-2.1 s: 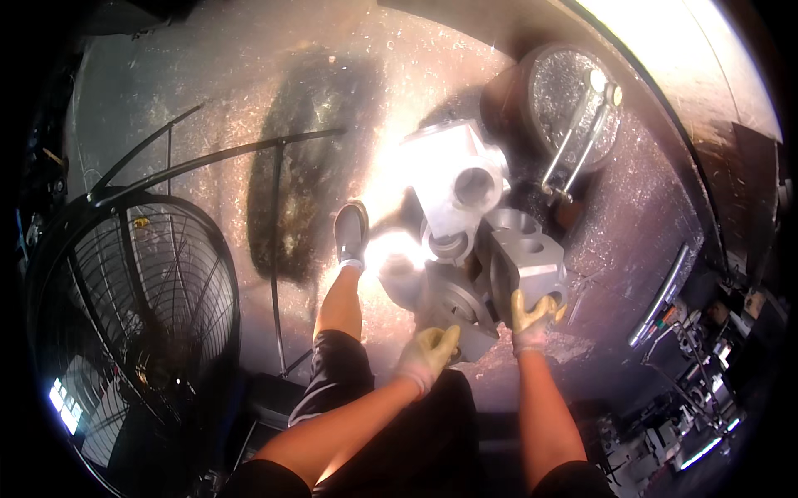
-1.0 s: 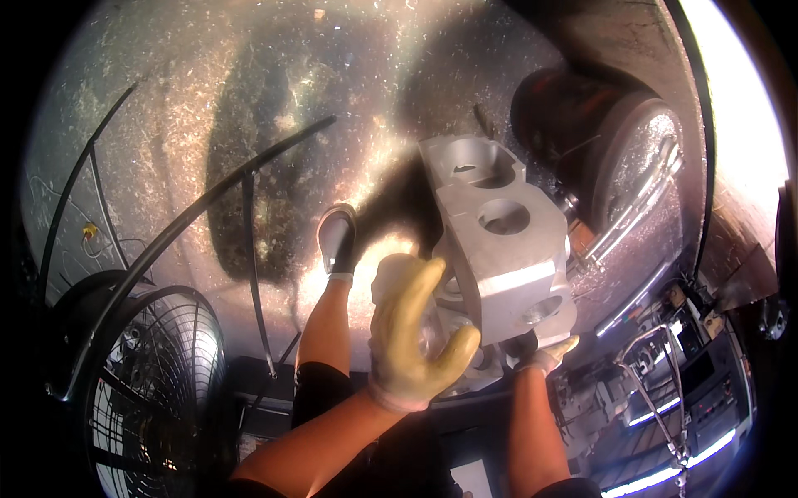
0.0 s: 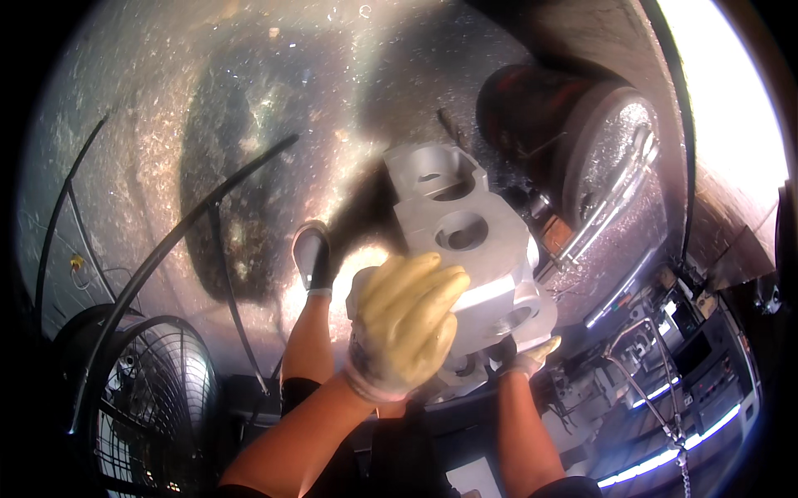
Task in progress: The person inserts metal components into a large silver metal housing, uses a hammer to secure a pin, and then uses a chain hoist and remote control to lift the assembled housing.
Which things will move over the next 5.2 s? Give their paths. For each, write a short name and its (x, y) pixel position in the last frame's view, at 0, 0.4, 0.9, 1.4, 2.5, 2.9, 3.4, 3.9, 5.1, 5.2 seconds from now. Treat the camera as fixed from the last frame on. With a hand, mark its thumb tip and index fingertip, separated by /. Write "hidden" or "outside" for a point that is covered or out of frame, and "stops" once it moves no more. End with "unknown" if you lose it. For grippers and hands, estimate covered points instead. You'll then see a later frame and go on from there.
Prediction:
left hand: (442, 310)/(455, 281) (483, 287)/(505, 239) (511, 264)/(534, 211) (425, 245)/(432, 211) (405, 243)/(411, 205) (405, 242)/(413, 205) (398, 237)/(398, 200) (373, 287)/(367, 255) (426, 281)/(372, 230) (432, 284)/(382, 233)
right hand: (554, 332)/(538, 332) (554, 338)/(534, 332) (542, 339)/(531, 329) (533, 334)/(533, 329) (538, 330)/(523, 325) (536, 330)/(522, 324) (539, 324)/(518, 322) (549, 327)/(522, 324) stops

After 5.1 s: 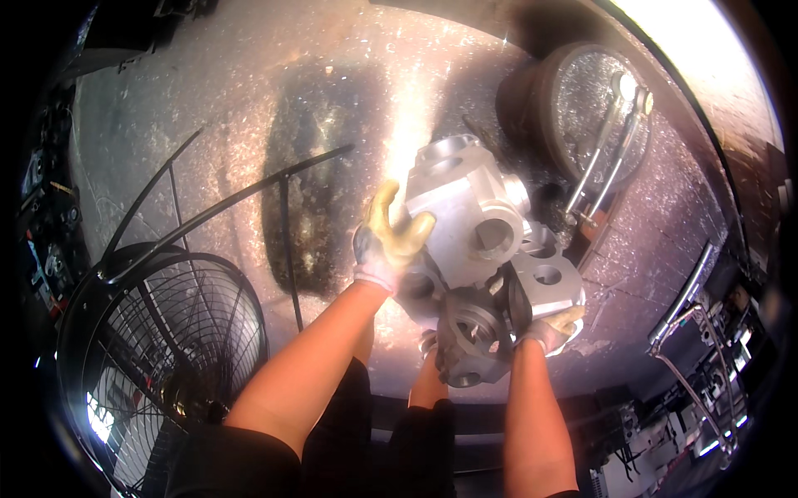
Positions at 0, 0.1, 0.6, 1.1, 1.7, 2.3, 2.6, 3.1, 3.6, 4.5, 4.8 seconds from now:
large silver metal housing: hidden hidden hidden hidden hidden (492, 381) (492, 381) (441, 344) (426, 325) (449, 341) (449, 344)
left hand: (427, 218)/(390, 185) (429, 218)/(399, 189) (448, 225)/(439, 215) (458, 221)/(461, 225) (393, 275)/(394, 298) (513, 351)/(491, 327) (476, 326)/(482, 310) (378, 333)/(381, 320) (357, 336)/(344, 341) (369, 346)/(389, 346) (377, 348)/(399, 348)
right hand: (584, 307)/(562, 316) (585, 307)/(563, 314) (594, 309)/(581, 309) (600, 309)/(584, 322) (597, 307)/(576, 309) (556, 371)/(569, 355) (511, 388)/(503, 380) (453, 376)/(439, 373) (418, 325)/(406, 324) (451, 314)/(458, 297) (445, 322)/(455, 304)

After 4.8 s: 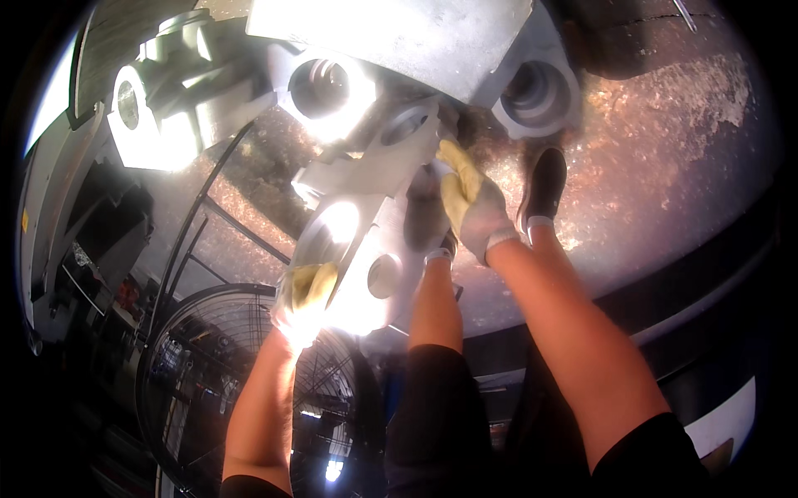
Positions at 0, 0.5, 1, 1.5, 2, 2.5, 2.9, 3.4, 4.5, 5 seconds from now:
large silver metal housing: (368, 214) (372, 223) (395, 276) (547, 461) (731, 415) hidden hidden hidden hidden hidden
left hand: (326, 281)/(330, 266) (329, 270)/(334, 255) (405, 317)/(394, 317) outside/(516, 480) (696, 466)/(698, 431) unknown
right hand: (449, 181)/(446, 147) (418, 202)/(413, 214) (450, 216)/(447, 227) (578, 379)/(552, 360) (723, 398)/(712, 366) unknown

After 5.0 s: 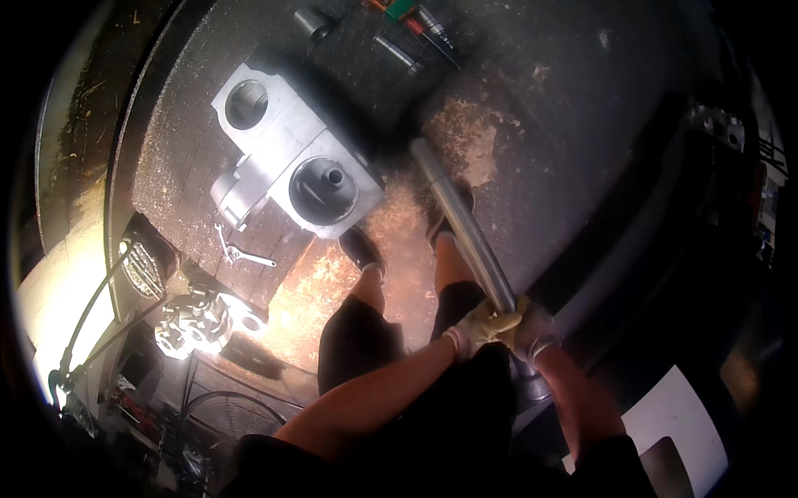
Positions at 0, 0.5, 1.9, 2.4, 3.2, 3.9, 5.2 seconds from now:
long steel shaft: (489, 274) (485, 314) (455, 292) (426, 267) (369, 229) (356, 218) (325, 189)
left hand: (517, 320)/(522, 310) (424, 209)/(424, 221) (452, 281)/(460, 294) (424, 252)/(432, 260) (387, 225)/(384, 230) (356, 226)/(344, 210) (340, 217)/(335, 208)
right hand: (498, 325)/(509, 310) (505, 363)/(506, 353) (532, 355)/(529, 347) (506, 309)/(494, 311) (442, 289)/(435, 287) (435, 268)/(419, 272) (388, 219)/(371, 221)

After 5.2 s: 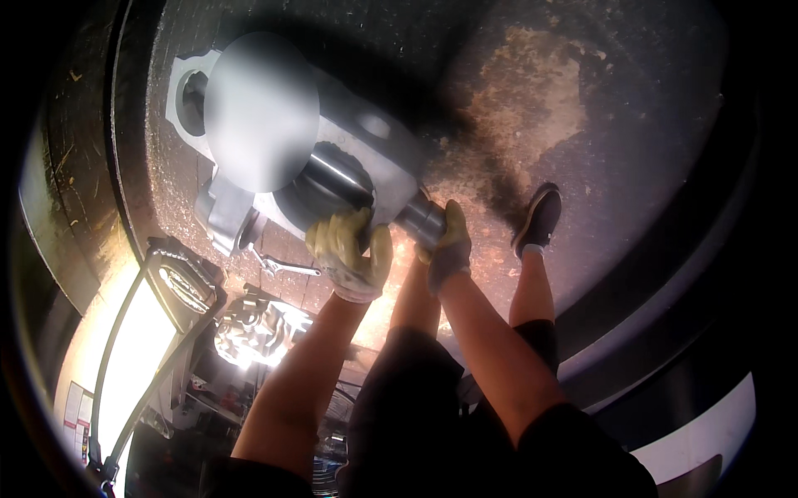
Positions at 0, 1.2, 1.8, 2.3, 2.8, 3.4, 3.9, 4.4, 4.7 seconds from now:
large silver metal housing: (289, 149) (258, 124) (269, 124) (275, 120) (265, 118) (262, 124) (249, 128) (258, 124) (264, 124)
long steel shaft: (349, 183) (301, 143) stops
red hammer with black grip: hidden outside outside outside (681, 12) (626, 363) (568, 335) (550, 332) (543, 325)
left hand: (375, 226)/(364, 214) (407, 194)/(377, 174) (419, 195)/(380, 180) (415, 196)/(379, 175) (419, 182)/(379, 161) (380, 176)/(361, 161) (370, 179)/(352, 155) (376, 175)/(364, 158) (381, 179)/(367, 159)
right hand: (453, 203)/(430, 208) (476, 163)/(446, 181) outside outside (713, 232)/(671, 224) (598, 340)/(596, 361) (545, 340)/(545, 365) (522, 333)/(527, 359) (505, 320)/(506, 338)

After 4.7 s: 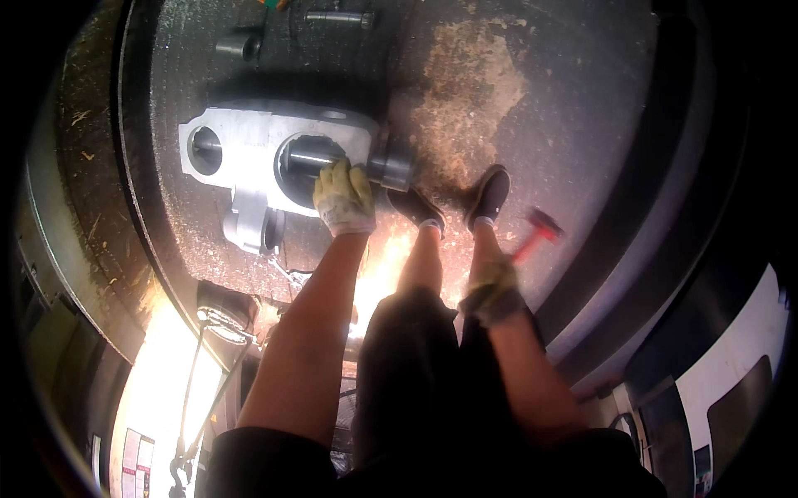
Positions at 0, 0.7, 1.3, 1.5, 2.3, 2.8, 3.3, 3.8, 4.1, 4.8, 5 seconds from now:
large silver metal housing: (272, 158) (265, 161) (264, 160) (271, 157) (276, 160) (283, 166) (238, 151) (264, 144) (267, 155) (262, 154) (251, 150)
red hammer with black grip: (521, 251) (492, 230) (469, 226) (433, 225) outside outside outside outside (361, 2) stops
left hand: (364, 174)/(352, 165) (356, 177)/(347, 167) (356, 176)/(346, 165) (362, 172)/(352, 164) (384, 180)/(374, 172) (387, 189)/(370, 173) (259, 173)/(245, 172) (217, 166)/(203, 175) (223, 171)/(201, 184) (233, 171)/(209, 183) (226, 166)/(202, 181)
right hand: (495, 261)/(498, 274) (475, 242)/(491, 266) (446, 243)/(465, 262) (421, 248)/(442, 265) (507, 40)/(520, 46) (388, 9)/(423, 8) (420, 11)/(433, 6) (442, 25)/(449, 26) (419, 39)/(428, 30) (253, 53)/(258, 20) (222, 49)/(227, 24)

